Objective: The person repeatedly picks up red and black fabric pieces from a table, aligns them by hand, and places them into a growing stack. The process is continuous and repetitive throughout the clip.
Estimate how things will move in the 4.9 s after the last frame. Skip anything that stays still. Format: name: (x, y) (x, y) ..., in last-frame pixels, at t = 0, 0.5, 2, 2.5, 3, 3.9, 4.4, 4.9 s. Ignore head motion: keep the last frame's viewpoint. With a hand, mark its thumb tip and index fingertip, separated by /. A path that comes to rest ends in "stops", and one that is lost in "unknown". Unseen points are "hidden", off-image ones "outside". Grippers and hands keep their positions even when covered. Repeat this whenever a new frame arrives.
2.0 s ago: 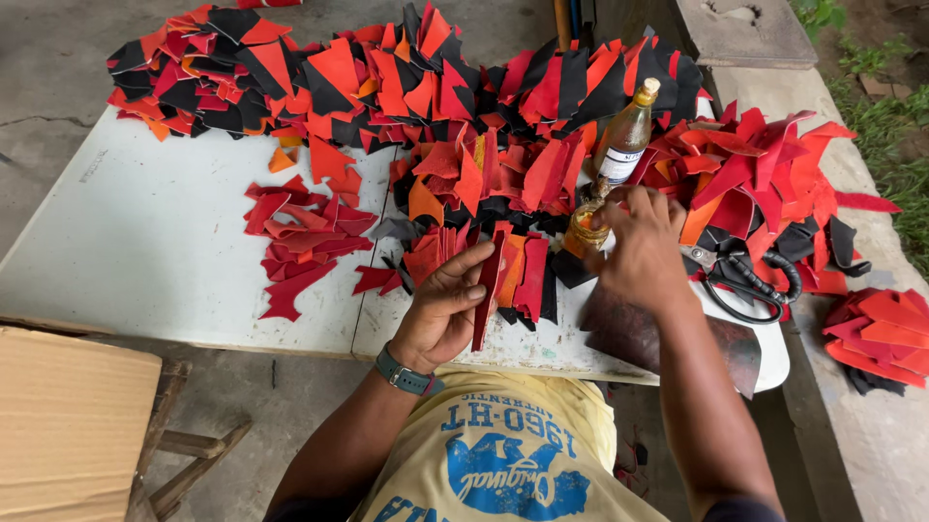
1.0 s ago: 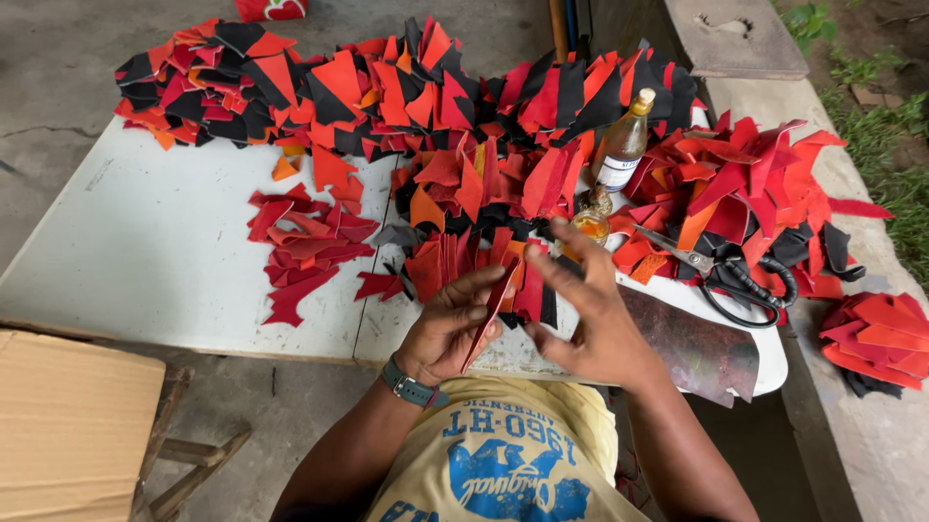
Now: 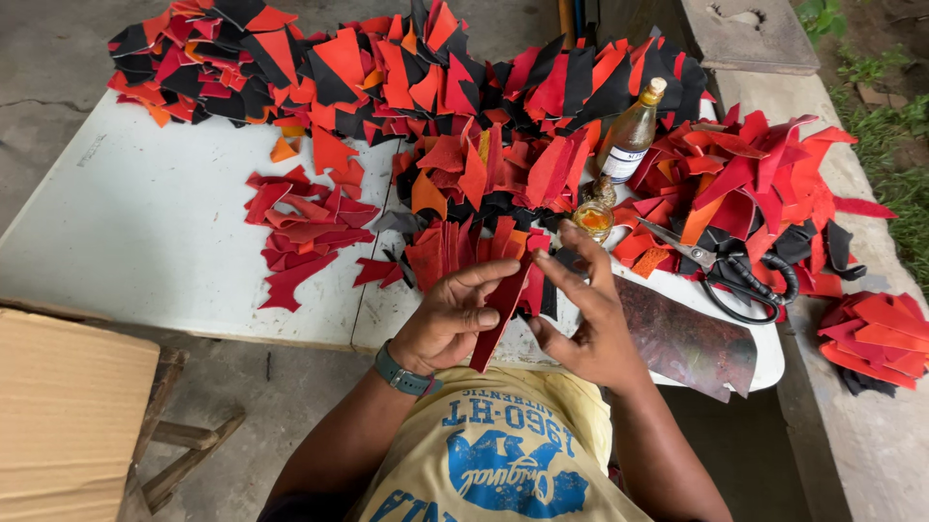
dark red fabric strip: (499, 309) (468, 263) (476, 245) stops
red notched fabric piece: (290, 280) (290, 280) (305, 277) (319, 262) (365, 252) (377, 246) (471, 267) (509, 282)
left hand: (493, 316)/(513, 261) (468, 267)/(453, 205) (298, 250)/(294, 238) (312, 269)/(302, 255) (368, 251)/(354, 204) (382, 246)/(364, 199) (465, 263)/(471, 223) (497, 272)/(509, 234)
right hand: (536, 331)/(537, 269) (613, 328)/(643, 274) (607, 321)/(624, 286) (620, 257)/(629, 217) (600, 257)/(607, 223) (609, 260)/(605, 220) (606, 272)/(600, 223) (582, 300)/(580, 249)

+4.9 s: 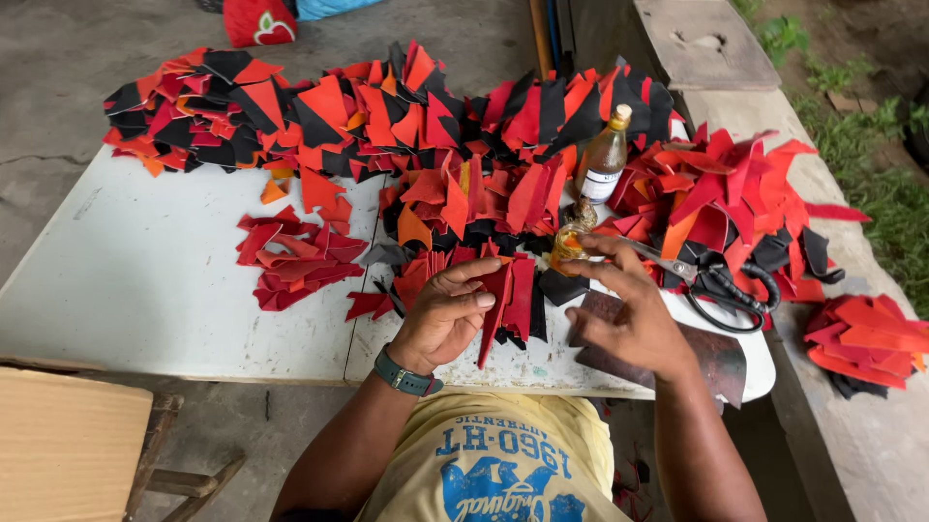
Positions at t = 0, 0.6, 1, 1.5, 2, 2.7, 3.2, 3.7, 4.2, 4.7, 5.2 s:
red notched fabric piece: (495, 307) (504, 314) (499, 320) (498, 309) (505, 310) (504, 289) (507, 292) (501, 293) (502, 295) (499, 308) (496, 311)
left hand: (487, 297)/(496, 259) (499, 310)/(510, 272) (496, 308)/(510, 271) (487, 308)/(497, 272) (491, 319)/(508, 273) (488, 322)/(511, 242) (494, 327)/(512, 247) (490, 324)/(509, 250) (491, 320)/(509, 250) (486, 333)/(508, 259) (483, 337)/(506, 268)
right hand: (571, 320)/(566, 270) (546, 338)/(540, 276) (543, 348)/(528, 305) (531, 399)/(514, 338) (535, 378)/(521, 319) (521, 368)/(508, 325) (530, 385)/(516, 338) (528, 404)/(513, 364) (517, 373)/(509, 333) (516, 364)/(509, 327) (522, 372)/(514, 336)

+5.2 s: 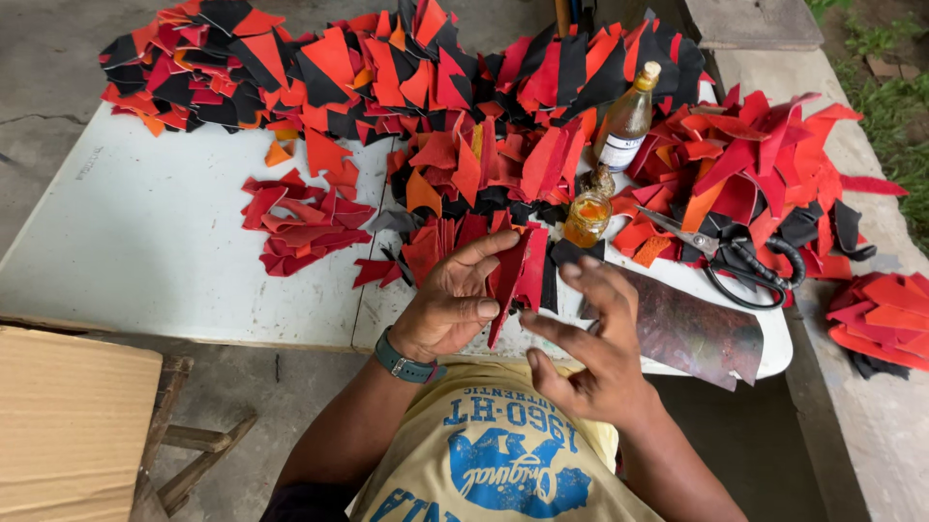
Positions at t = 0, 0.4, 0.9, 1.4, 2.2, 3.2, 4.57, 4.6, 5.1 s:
red notched fabric piece: (507, 283) (516, 286) (415, 232) (522, 158) (508, 170) stops
large pinkish-red pointed fabric piece: hidden hidden hidden hidden hidden (314, 200) (541, 298) (562, 304) (770, 132)
left hand: (493, 309)/(518, 238) (501, 312)/(516, 245) (442, 227)/(433, 212) (530, 137)/(532, 134) (324, 201)/(326, 192) (309, 229)/(294, 229) (535, 267)/(545, 250) (551, 272)/(562, 256) (524, 290)/(529, 263)
right hand: (532, 345)/(525, 308) (561, 290)/(566, 243) (649, 298)/(675, 254) (653, 301)/(678, 263) (647, 272)/(665, 229) (642, 274)/(659, 245) (579, 310)/(621, 242) (586, 310)/(629, 244) (803, 114)/(883, 66)

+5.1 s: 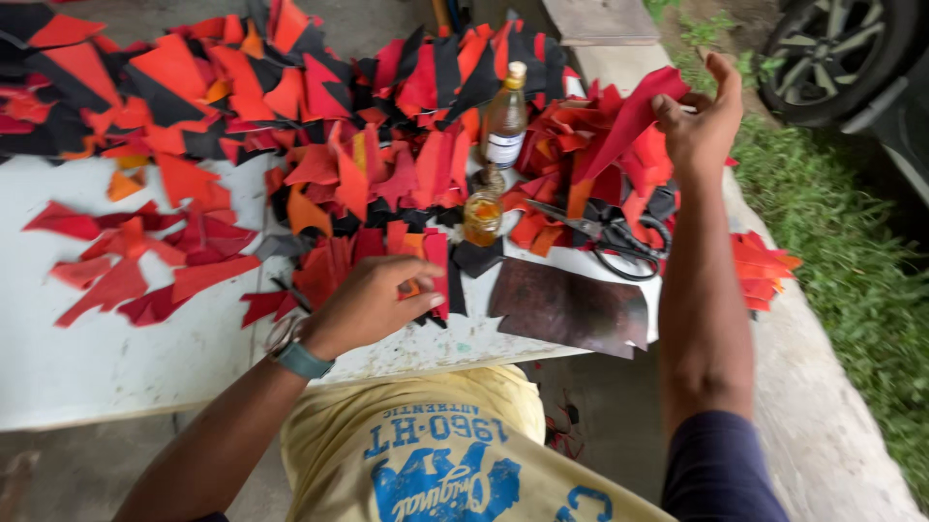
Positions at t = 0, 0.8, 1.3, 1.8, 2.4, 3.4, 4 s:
orange-red tapered fabric piece: hidden hidden (292, 279) (333, 275) (401, 284) (406, 304) (403, 301)
left hand: (438, 298)/(439, 270) (254, 281)/(243, 264) (284, 265)/(290, 238) (329, 258)/(310, 219) (387, 251)/(391, 237) (402, 263)/(410, 248) (396, 259)/(406, 244)
right hand: (658, 101)/(710, 55) (574, 204)/(588, 172) (504, 250)/(504, 211) (524, 246)/(514, 205) (482, 316)/(470, 262) (448, 319)/(434, 262) (443, 351)/(424, 303)

